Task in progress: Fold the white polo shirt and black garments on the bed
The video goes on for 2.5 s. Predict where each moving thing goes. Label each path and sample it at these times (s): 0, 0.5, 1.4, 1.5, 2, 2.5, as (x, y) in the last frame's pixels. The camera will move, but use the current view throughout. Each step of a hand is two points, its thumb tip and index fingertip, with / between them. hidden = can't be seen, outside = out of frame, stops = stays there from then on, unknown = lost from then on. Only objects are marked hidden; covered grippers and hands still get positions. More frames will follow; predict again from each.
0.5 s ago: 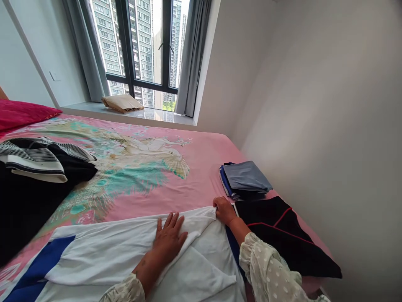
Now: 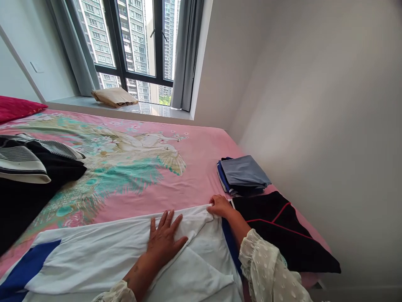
white polo shirt with blue collar: (135, 258) (140, 252) (140, 264) (137, 281) stops
left hand: (184, 237)/(182, 216) (180, 210)/(179, 210) (188, 228)/(186, 212) (188, 228)/(186, 212) (164, 280)/(164, 250) outside
right hand: (214, 203)/(212, 201) (209, 210)/(209, 205) (217, 215)/(215, 205) (216, 243)/(213, 225) outside/(194, 273) outside/(136, 275)

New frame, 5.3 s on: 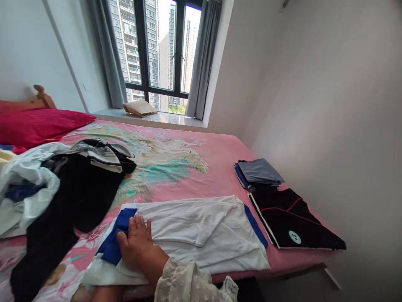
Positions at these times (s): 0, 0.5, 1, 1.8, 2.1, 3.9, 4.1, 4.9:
white polo shirt with blue collar: (179, 235) (185, 240) (192, 243) (201, 239) (201, 236) (235, 223) (235, 221) (238, 222)
right hand: (116, 236)/(129, 219) (133, 229)/(136, 219) (152, 223)/(142, 213) (147, 218)/(149, 206) (143, 219)/(150, 207) unknown

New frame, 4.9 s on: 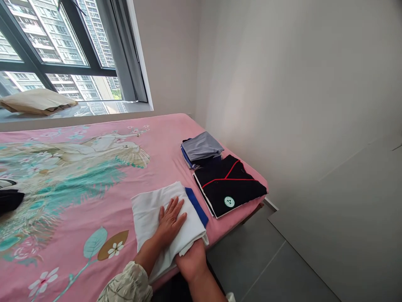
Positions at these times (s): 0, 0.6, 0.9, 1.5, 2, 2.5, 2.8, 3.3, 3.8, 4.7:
white polo shirt with blue collar: (168, 225) (169, 222) (168, 223) (166, 230) (166, 233) (167, 233) (166, 235) (161, 240) (161, 242) (123, 249)
left hand: (183, 213)/(183, 201) (172, 264)/(184, 231) (169, 260)/(178, 239) (153, 252)/(162, 235) (147, 228)/(150, 213) (138, 226)/(139, 222) (142, 228)/(147, 221) (145, 268)/(155, 254) unknown
right hand: (191, 226)/(176, 223) (188, 251)/(186, 251) (182, 253)/(180, 252) (174, 258)/(173, 272) (162, 236)/(164, 217) (161, 235)/(164, 216) (164, 232)/(165, 216) (148, 219)/(135, 213) (140, 219)/(133, 224) (169, 246)/(155, 248)

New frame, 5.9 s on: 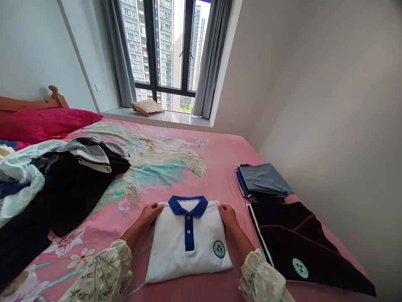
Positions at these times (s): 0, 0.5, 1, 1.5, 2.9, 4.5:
white polo shirt with blue collar: (189, 238) (189, 238) (190, 239) (186, 257) stops
left hand: (166, 206)/(165, 205) (164, 214)/(161, 211) (160, 273)/(152, 281) unknown
right hand: (219, 203)/(218, 207) (218, 217)/(218, 219) (228, 260)/(231, 270) (232, 297)/outside (202, 276)/(212, 253) (176, 216)/(179, 222)

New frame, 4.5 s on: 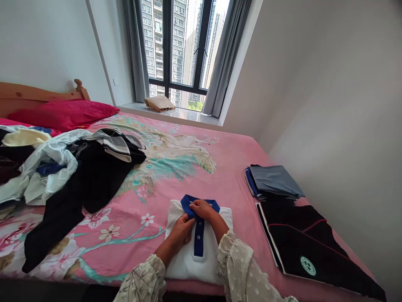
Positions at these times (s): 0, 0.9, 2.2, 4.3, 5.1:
white polo shirt with blue collar: (199, 238) (198, 239) (198, 238) hidden (271, 244)
left hand: (197, 217)/(196, 218) (181, 205)/(180, 204) (175, 202)/(177, 198) unknown
right hand: (189, 205)/(192, 210) (229, 208)/(230, 208) (229, 214)/(225, 209) unknown

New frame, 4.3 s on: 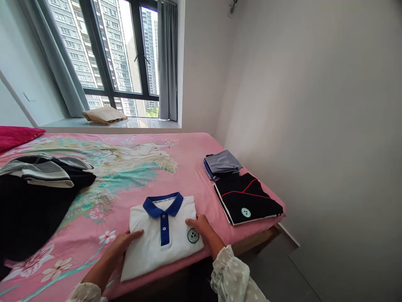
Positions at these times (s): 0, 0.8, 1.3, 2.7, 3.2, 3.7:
white polo shirt with blue collar: hidden (216, 211) (251, 200) (247, 196) stops

